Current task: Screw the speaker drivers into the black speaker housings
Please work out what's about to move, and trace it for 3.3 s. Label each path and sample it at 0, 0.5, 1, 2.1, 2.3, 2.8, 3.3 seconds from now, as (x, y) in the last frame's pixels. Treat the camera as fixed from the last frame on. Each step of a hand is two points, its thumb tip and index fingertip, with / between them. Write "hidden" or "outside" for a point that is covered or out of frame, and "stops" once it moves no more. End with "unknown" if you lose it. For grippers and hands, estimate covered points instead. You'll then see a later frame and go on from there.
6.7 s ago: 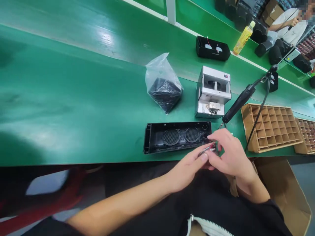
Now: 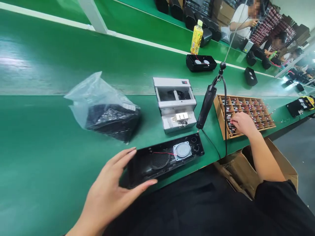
round speaker driver with wire: (182, 151) (182, 151) (182, 151) (182, 151) (181, 152) (177, 154) (173, 156)
round speaker driver with wire: hidden hidden (233, 119) (119, 172) (105, 179) (111, 186) (154, 167)
right hand: (230, 123)/(232, 122) (234, 119)/(237, 120) (238, 119)/(239, 121) (169, 144)/(169, 150) (164, 162)/(168, 167) (169, 157)/(170, 159) (179, 150)/(179, 156)

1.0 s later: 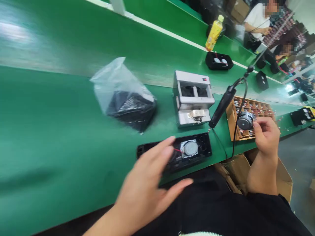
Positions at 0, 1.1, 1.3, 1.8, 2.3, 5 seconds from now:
black electric screwdriver: (222, 106) (222, 106) (222, 106) (222, 106) (222, 106) (242, 110)
round speaker driver with wire: (246, 121) (136, 160) (122, 165) (128, 173) (166, 158) (162, 151)
left hand: (180, 173)/(166, 150) (129, 166)/(125, 150) (116, 172)/(110, 158) (124, 181)/(122, 168) (162, 161)/(166, 152) (175, 160)/(184, 152)
right hand: (253, 122)/(252, 123) (187, 138)/(184, 144) (174, 155)/(178, 160) (180, 151)/(181, 152) (191, 145)/(190, 150) (258, 107)/(241, 96)

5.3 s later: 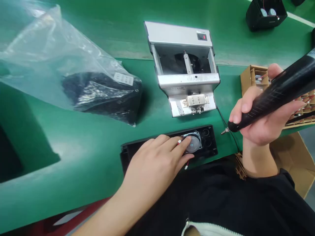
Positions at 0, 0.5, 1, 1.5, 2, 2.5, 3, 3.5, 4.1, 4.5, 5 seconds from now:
black electric screwdriver: (276, 94) hidden hidden hidden hidden (248, 174) (226, 151) (230, 151) (213, 146) (202, 136) (214, 135)
black speaker housing: (170, 148) (176, 149) (175, 148) (163, 152) (164, 156) (165, 156) (165, 154) (165, 154) (166, 153) stops
round speaker driver with wire: (192, 142) (196, 142) (195, 141) (183, 143) (185, 143) (185, 144) (187, 141) (186, 140) (189, 143) (191, 142) (191, 142)
left hand: (188, 149)/(189, 138) (187, 148)/(193, 137) (188, 148)/(193, 136) (188, 149)/(187, 139) (195, 151)/(198, 150) (194, 154)/(195, 155) (194, 148)/(193, 142) (192, 146)/(195, 147) (188, 147)/(189, 142) stops

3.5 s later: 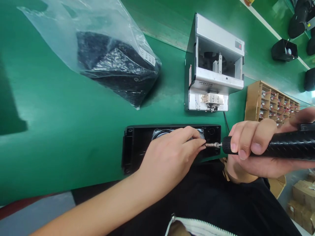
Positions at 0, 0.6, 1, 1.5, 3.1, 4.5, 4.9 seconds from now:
black electric screwdriver: (276, 145) (268, 139) (256, 131) (257, 133) (265, 122) (291, 189) (297, 201)
left hand: (202, 142)/(201, 144) (196, 142)/(194, 138) (191, 144)/(195, 137) (192, 143)/(194, 139) (190, 142)/(191, 143) (210, 155)/(208, 157) (209, 157)/(207, 162)
right hand: outside (299, 164)/(285, 109) (280, 155)/(266, 106) (279, 153)/(260, 107) (292, 151)/(255, 95) outside outside

